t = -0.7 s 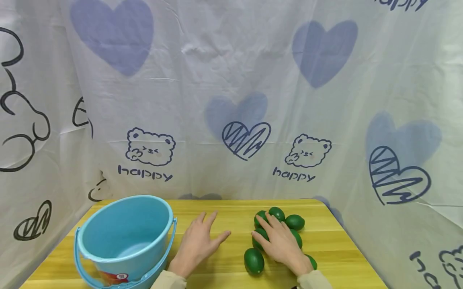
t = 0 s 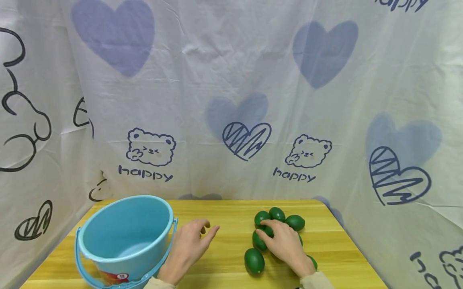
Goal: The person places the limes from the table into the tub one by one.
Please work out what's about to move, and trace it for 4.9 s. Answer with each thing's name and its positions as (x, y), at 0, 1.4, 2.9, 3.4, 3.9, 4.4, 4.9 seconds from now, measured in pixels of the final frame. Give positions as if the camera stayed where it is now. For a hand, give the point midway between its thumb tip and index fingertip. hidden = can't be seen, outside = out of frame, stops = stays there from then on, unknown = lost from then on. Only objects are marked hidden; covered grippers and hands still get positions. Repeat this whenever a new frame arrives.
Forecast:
green lime: (310, 262) (310, 262) (310, 262) (302, 261) (302, 246) (293, 235) (280, 226)
left hand: (214, 225) (187, 226) (125, 245) (115, 245) (113, 248) stops
right hand: (254, 221) (268, 229) (289, 249) (289, 255) (289, 241) (280, 230) (266, 217)

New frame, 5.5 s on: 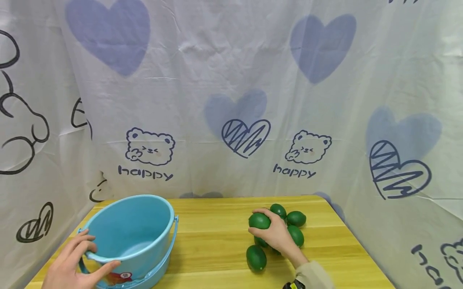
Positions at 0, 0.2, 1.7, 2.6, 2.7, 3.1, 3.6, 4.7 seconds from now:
green lime: (260, 222) (249, 221) (181, 210) (161, 218) (161, 220) (161, 223) (144, 249) (144, 249)
right hand: (248, 215) (239, 215) (174, 206) (155, 215) (155, 215) (153, 218) (153, 219) (170, 213)

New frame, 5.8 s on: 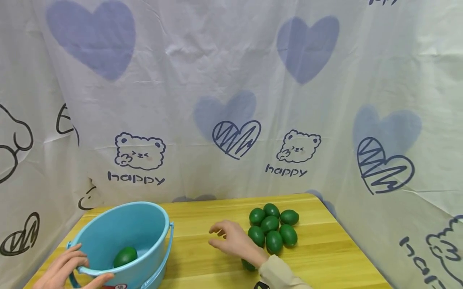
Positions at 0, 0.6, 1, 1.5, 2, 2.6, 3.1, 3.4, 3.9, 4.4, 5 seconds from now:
green lime: (249, 263) (249, 263) (249, 263) (247, 259) (244, 259) (240, 258) (239, 241) (235, 237) (223, 231) (206, 227) (188, 222)
right hand: (207, 233) (227, 241) (240, 245) (240, 250) (236, 251) (233, 253) (227, 237) (226, 233) (213, 227) (196, 225) (177, 221)

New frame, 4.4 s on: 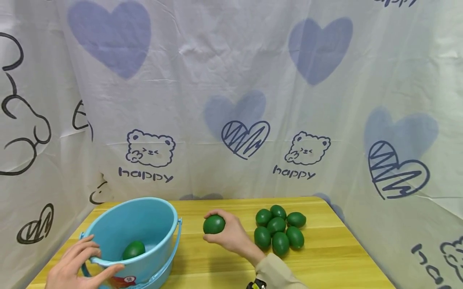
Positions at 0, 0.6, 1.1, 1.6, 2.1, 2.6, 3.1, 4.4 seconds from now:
green lime: (214, 225) (197, 219) (185, 217) (172, 215) (168, 216) (168, 216) (153, 243) (153, 243)
right hand: (203, 222) (186, 218) (175, 215) (168, 214) (163, 214) (162, 214) (161, 214) (185, 217)

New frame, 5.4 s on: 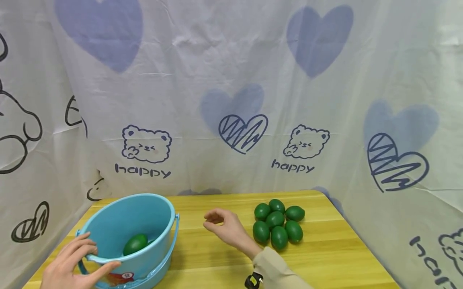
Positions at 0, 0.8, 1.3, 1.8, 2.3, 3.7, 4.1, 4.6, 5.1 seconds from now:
green lime: (294, 214) (294, 214) (294, 214) (294, 214) hidden (298, 215) (301, 213) (300, 202) (289, 197)
right hand: (203, 216) (224, 211) (244, 207) (257, 205) (274, 200) (292, 208) (293, 207) (290, 199) (279, 195)

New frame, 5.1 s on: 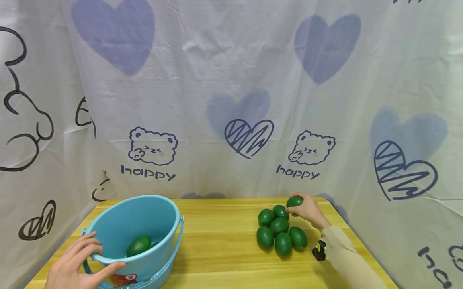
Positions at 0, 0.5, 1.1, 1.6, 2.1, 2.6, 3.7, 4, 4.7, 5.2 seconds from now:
green lime: (294, 202) (279, 200) (256, 200) (237, 202) (222, 200) (200, 203) (170, 211) (167, 213) (164, 218) hidden
right hand: (283, 201) (267, 199) (246, 199) (227, 201) (211, 200) (190, 204) (168, 211) (162, 213) (160, 215) (164, 214)

